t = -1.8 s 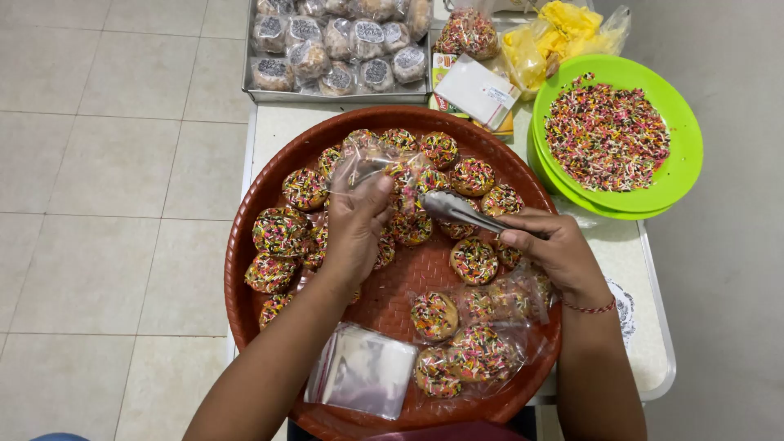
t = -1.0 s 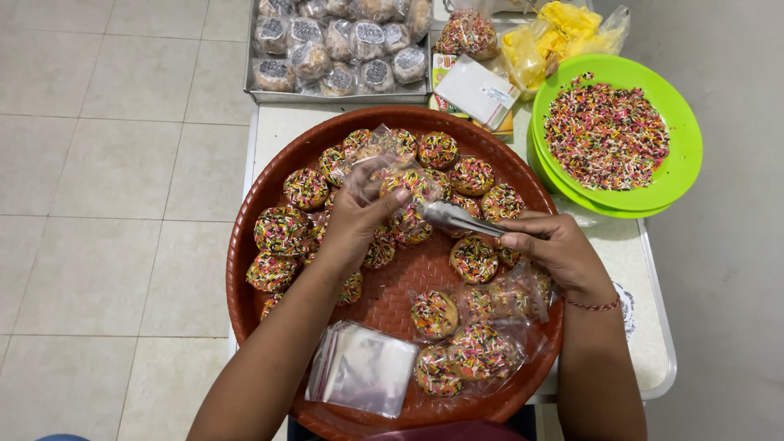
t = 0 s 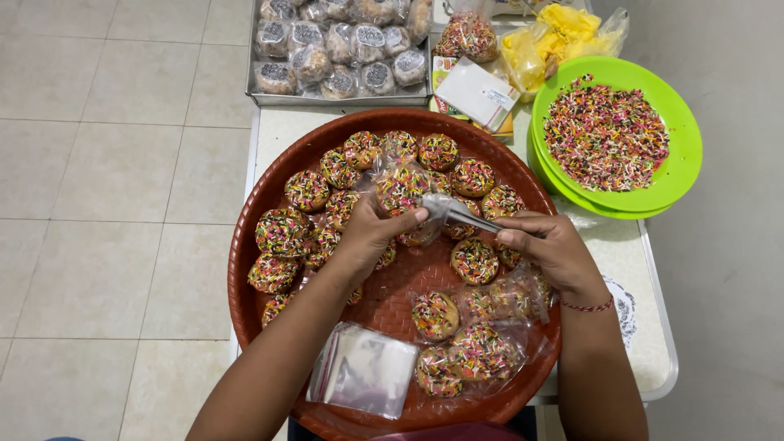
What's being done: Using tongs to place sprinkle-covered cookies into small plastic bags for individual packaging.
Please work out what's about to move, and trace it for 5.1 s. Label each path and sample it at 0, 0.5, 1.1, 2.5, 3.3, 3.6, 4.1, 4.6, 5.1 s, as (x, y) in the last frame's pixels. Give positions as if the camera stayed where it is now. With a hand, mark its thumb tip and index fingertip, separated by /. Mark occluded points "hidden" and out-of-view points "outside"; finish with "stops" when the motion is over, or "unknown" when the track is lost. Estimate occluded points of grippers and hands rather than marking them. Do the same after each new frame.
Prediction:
metal tongs: (464, 216) (469, 212) (472, 213) (480, 201) (483, 194) stops
clear plastic bag: (402, 184) (405, 182) (399, 189) (417, 229) (464, 270) (465, 271) (454, 264) (450, 384) (442, 383)
sprinkle cookie: (402, 190) (409, 186) (399, 191) (412, 228) (455, 270) (457, 272) (450, 262) (446, 381) (436, 382)
left hand: (417, 215)/(404, 185) (390, 179)/(379, 153) (395, 196)/(386, 179) (411, 240)/(408, 203) (450, 283)/(454, 255) (452, 277)/(449, 253) (439, 273)/(435, 244) (429, 380)/(443, 357) (451, 340)/(458, 303)
right hand: (499, 233)/(493, 212) (505, 230)/(499, 210) (507, 230)/(502, 211) (494, 225)/(500, 202) (498, 220)/(506, 195) stops

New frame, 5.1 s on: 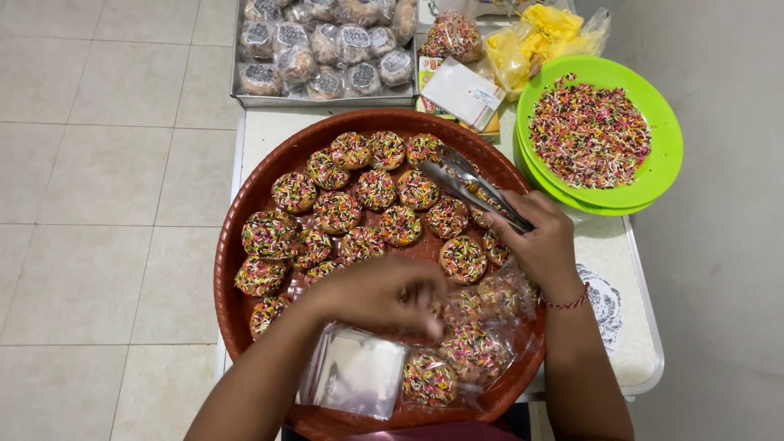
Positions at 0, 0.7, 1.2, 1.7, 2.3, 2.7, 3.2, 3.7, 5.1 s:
metal tongs: (474, 190) (452, 214) (454, 209) (444, 230) (439, 229) (441, 233) (437, 231) (441, 232) (467, 154)
left hand: (440, 338)/(447, 301) (349, 186)/(372, 151) (328, 184)/(329, 136) (363, 189)/(359, 192) (371, 189)/(366, 202) (360, 189)/(353, 180) (360, 400)/(378, 348) (364, 351)/(363, 341) (390, 204)/(366, 171)
right hand: (487, 217)/(498, 192) (470, 234)/(471, 214) (468, 230)/(472, 209) (460, 251)/(461, 220) (461, 257)/(464, 219) (461, 257)/(462, 220) (458, 261)/(463, 219) (458, 258)/(462, 221) (480, 200)/(464, 197)

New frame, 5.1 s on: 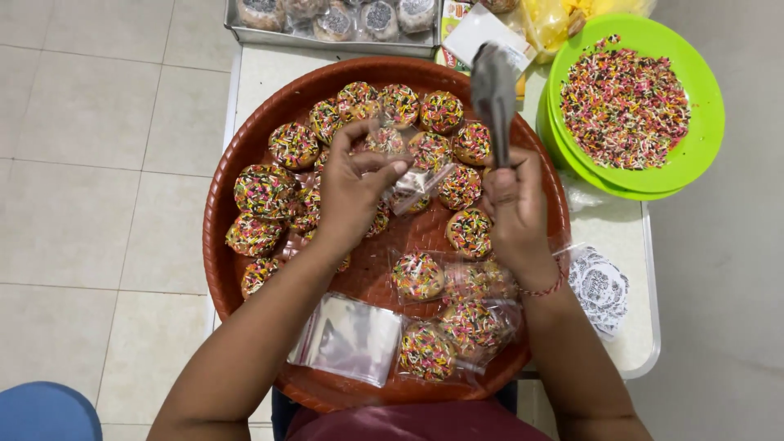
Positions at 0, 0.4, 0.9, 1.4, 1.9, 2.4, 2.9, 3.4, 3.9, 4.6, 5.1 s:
metal tongs: (496, 116) (485, 135) (473, 155) (480, 145) (434, 173) (436, 175) (436, 178) (450, 158) (430, 177) (420, 190) (427, 187)
clear plastic bag: (404, 165) (428, 175) (427, 190) (393, 154) (344, 117) (350, 120) (411, 160) (432, 148) (408, 160) (390, 172) (325, 139)
left hand: (403, 166)/(378, 127) (424, 173)/(406, 145) (433, 185)/(418, 156) (389, 149)/(386, 154) (358, 128)/(355, 135) (362, 133)/(361, 130) (403, 162)/(401, 149) (386, 136)/(403, 133) (379, 140)/(405, 137) (363, 137)/(368, 126) (310, 108)/(309, 96)
right hand: (505, 170)/(486, 165) (448, 194)/(470, 170) (467, 191)/(469, 195) (494, 212)/(478, 180) (450, 196)/(450, 194) (454, 195)/(449, 193) (451, 198)/(449, 195) (460, 184)/(482, 174) (432, 206)/(454, 175) (427, 217)/(441, 182) (442, 222)/(457, 177)

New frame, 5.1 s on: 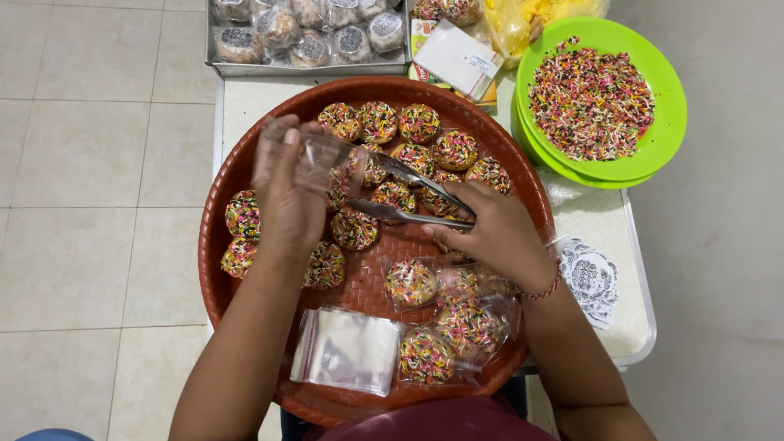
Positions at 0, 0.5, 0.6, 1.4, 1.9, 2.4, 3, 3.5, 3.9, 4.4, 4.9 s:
metal tongs: (412, 196) (345, 224) (334, 227) (374, 199) (461, 182) (475, 146) (436, 138) (484, 126) (471, 195) (440, 194) (476, 192)
clear plastic bag: (309, 159) (206, 157) (206, 158) (211, 160) (279, 164) (277, 165) (275, 163) (272, 161) (284, 162) (286, 164) (295, 161)
sprinkle cookie: (247, 213) (247, 213) (247, 213) (311, 188) (419, 156) (425, 152) (411, 159) (417, 161) (417, 161) (419, 160) (412, 161)
left hand: (291, 132)/(291, 121) (167, 145)/(167, 113) (172, 148)/(169, 114) (180, 150)/(174, 118) (249, 151)/(249, 118) (248, 153)/(249, 119) (247, 147)/(250, 122) (242, 144)/(247, 119) (257, 144)/(261, 121) (257, 144)/(264, 119) (267, 140)/(281, 126)
right hand: (429, 229)/(439, 185) (372, 260)/(368, 197) (358, 262)/(359, 205) (395, 230)/(397, 185) (471, 213)/(494, 179) (495, 174)/(516, 156) (465, 120)/(454, 111) (527, 150)/(512, 90) (479, 220)/(510, 216) (441, 225)/(478, 222) (489, 217)/(500, 180)

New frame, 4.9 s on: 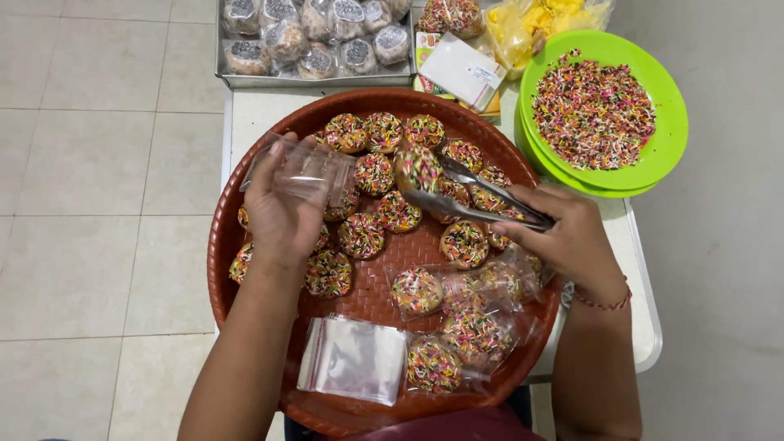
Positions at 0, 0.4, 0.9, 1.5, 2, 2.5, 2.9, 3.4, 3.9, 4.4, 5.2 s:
metal tongs: (480, 201) (465, 228) (468, 223) (464, 219) (462, 206) stops
clear plastic bag: (303, 172) (332, 178) (351, 180) (369, 186) (376, 180) (384, 176) (381, 176) (377, 175) (362, 167) (366, 160) (380, 170)
sprinkle cookie: (418, 172) (403, 219) (404, 216) (404, 212) (404, 194) (408, 184) (404, 188) (398, 187) (393, 173) stops
left hand: (276, 152)/(289, 137) (308, 157)/(318, 143) (332, 159)/(345, 141) (363, 175)/(372, 163) (377, 182)/(344, 145) (394, 189)/(362, 152) (404, 200)/(367, 154) (402, 194)/(359, 162) (387, 176)/(358, 161) (372, 169)/(350, 147) (396, 181)/(370, 162)
right hand: (494, 226)/(504, 189) (489, 253)/(483, 206) (483, 250)/(482, 203) (485, 247)/(485, 200) (479, 236)/(485, 191) (480, 232)/(488, 191) (479, 233)/(488, 189) (476, 234)/(486, 185) (476, 230)/(490, 190) stops

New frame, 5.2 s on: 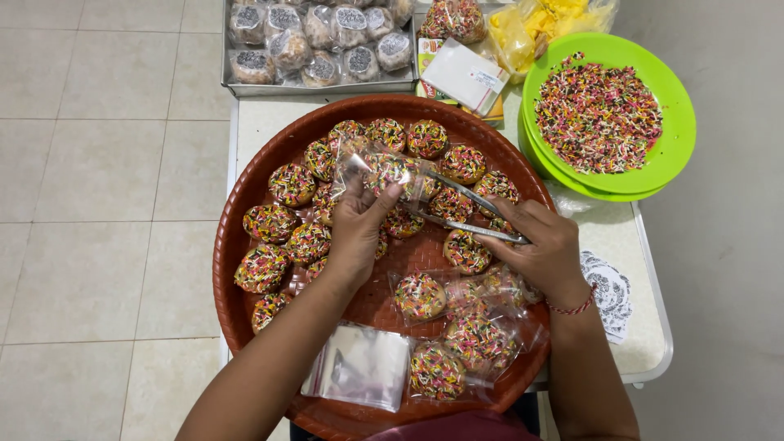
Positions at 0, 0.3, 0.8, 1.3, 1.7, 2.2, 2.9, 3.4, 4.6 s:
metal tongs: (466, 206) (464, 205) (484, 205) (470, 210) (468, 211) (470, 218) (473, 212) (481, 213) (502, 187)
clear plastic bag: (382, 175) (382, 176) (393, 172) (378, 186) (377, 186) (391, 194) (395, 189) (393, 184) (375, 182)
sprinkle cookie: (390, 178) (388, 177) (400, 172) (380, 185) (379, 185) (381, 189) (385, 187) (383, 184) (363, 182)
left hand: (398, 186)/(373, 167) (403, 186)/(379, 167) (357, 164)/(353, 150) (377, 188)/(362, 174) (384, 187)/(364, 169) (398, 194)/(380, 170) (389, 185)/(383, 176) (386, 184)/(378, 173) (381, 186)/(362, 158)
right hand: (477, 231)/(488, 198) (477, 233)/(485, 199) (489, 228)/(499, 192) (486, 237)/(493, 199) (485, 236)/(491, 202) (486, 240)/(490, 208) (488, 237)/(493, 200) (497, 233)/(501, 204) (514, 219)/(530, 183)

